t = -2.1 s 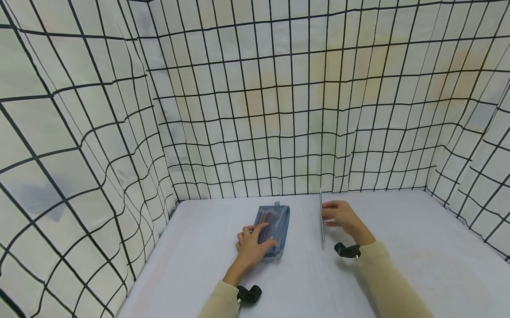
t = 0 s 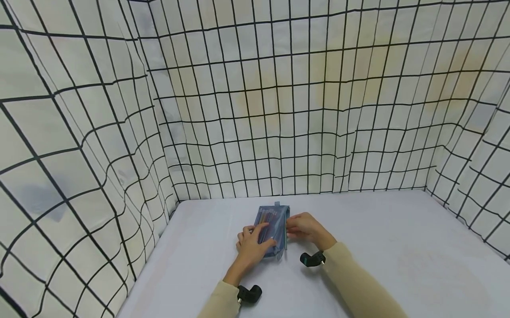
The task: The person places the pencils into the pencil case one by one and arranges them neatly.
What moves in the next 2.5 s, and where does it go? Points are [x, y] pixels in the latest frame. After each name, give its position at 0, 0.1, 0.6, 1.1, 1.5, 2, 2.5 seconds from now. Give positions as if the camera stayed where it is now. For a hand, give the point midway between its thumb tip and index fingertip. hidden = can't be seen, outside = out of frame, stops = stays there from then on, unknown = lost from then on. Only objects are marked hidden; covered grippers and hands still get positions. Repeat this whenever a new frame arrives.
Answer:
right hand: [276, 221] [276, 221] [272, 222] [272, 224] [279, 225] [288, 230] [298, 233]

